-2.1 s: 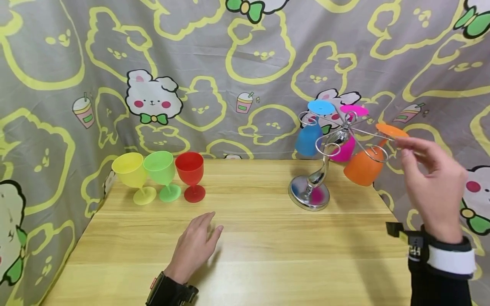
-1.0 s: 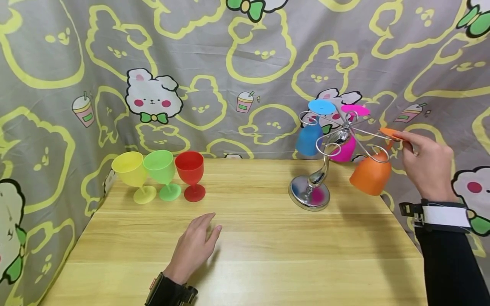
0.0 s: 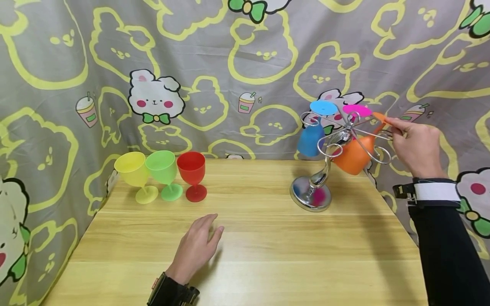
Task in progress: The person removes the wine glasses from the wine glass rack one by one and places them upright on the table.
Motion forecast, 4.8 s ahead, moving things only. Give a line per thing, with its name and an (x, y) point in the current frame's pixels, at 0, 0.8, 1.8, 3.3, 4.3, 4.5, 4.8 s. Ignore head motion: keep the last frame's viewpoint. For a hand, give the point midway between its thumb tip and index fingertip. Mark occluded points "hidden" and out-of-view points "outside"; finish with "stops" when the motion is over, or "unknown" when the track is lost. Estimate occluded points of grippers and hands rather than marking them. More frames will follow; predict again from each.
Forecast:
orange plastic wine glass: (360, 150) (380, 166) (309, 203) (247, 212) (231, 204) (226, 201) (221, 202)
left hand: (225, 222) (223, 222) (229, 222) (250, 225) (236, 220) (231, 217) (224, 217)
right hand: (398, 122) (423, 137) (340, 203) (254, 225) (267, 219) (272, 220) (280, 225)

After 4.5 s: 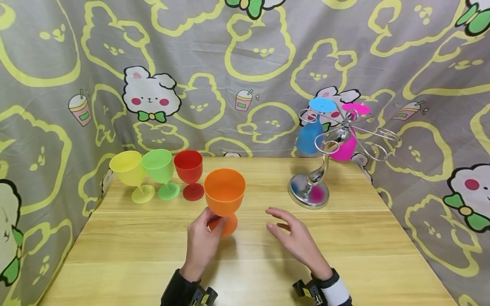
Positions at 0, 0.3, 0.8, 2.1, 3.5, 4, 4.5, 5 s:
orange plastic wine glass: (224, 200) (219, 201) (197, 216) (141, 205) (118, 196) stops
left hand: (230, 216) (222, 216) (203, 226) (153, 220) (132, 210) (123, 216) (169, 217) (206, 227)
right hand: (271, 218) (279, 223) (288, 227) (286, 231) unknown

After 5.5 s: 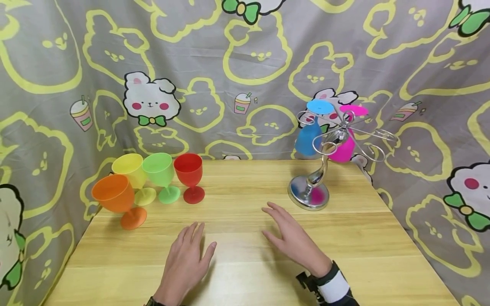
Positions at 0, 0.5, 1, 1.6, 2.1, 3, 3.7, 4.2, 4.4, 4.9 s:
blue plastic wine glass: (310, 133) (310, 133) (310, 133) (310, 133) (309, 135) (312, 135) (293, 127) (282, 106) (274, 110) (256, 141)
left hand: (213, 234) (211, 233) (212, 230) (216, 229) (220, 231) (223, 233) stops
right hand: (268, 219) (305, 165) (337, 90) (327, 103) (322, 108) (341, 106) (330, 102) (329, 92) (324, 96) (302, 122)

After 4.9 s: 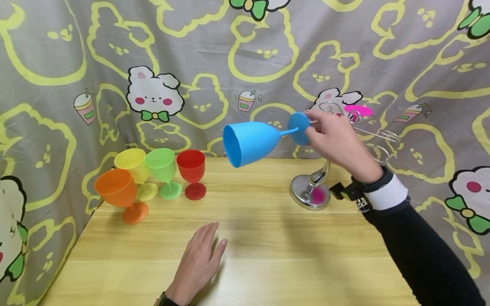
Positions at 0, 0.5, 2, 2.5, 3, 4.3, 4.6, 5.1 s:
blue plastic wine glass: (261, 139) (269, 166) (239, 217) (234, 220) (213, 210) (171, 213) (162, 204) (154, 195)
left hand: (226, 232) (227, 234) (242, 230) (236, 231) (220, 225) (178, 228) (171, 219) (164, 210)
right hand: (308, 121) (300, 169) (251, 234) (246, 235) (253, 225) (289, 235) stops

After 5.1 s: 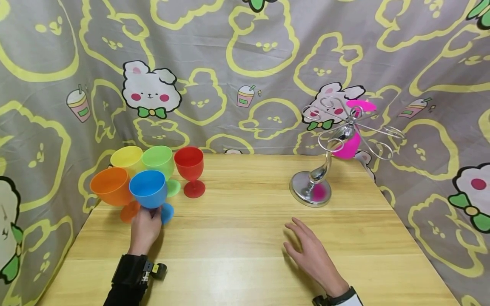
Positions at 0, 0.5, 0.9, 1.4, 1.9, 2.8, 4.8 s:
left hand: (162, 209) (162, 206) (159, 210) (195, 224) (225, 230) (227, 230) (233, 232)

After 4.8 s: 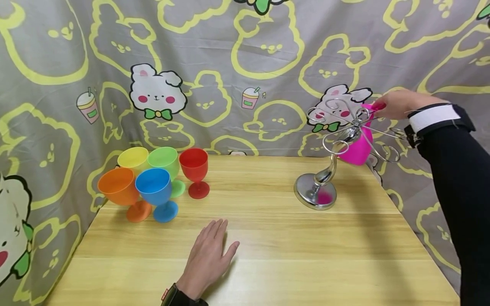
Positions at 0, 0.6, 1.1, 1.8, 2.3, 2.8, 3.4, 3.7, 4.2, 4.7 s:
pink plastic wine glass: hidden (360, 142) (358, 138) (349, 104) (370, 66) (342, 91) (297, 180) (272, 201) (252, 215) (243, 211)

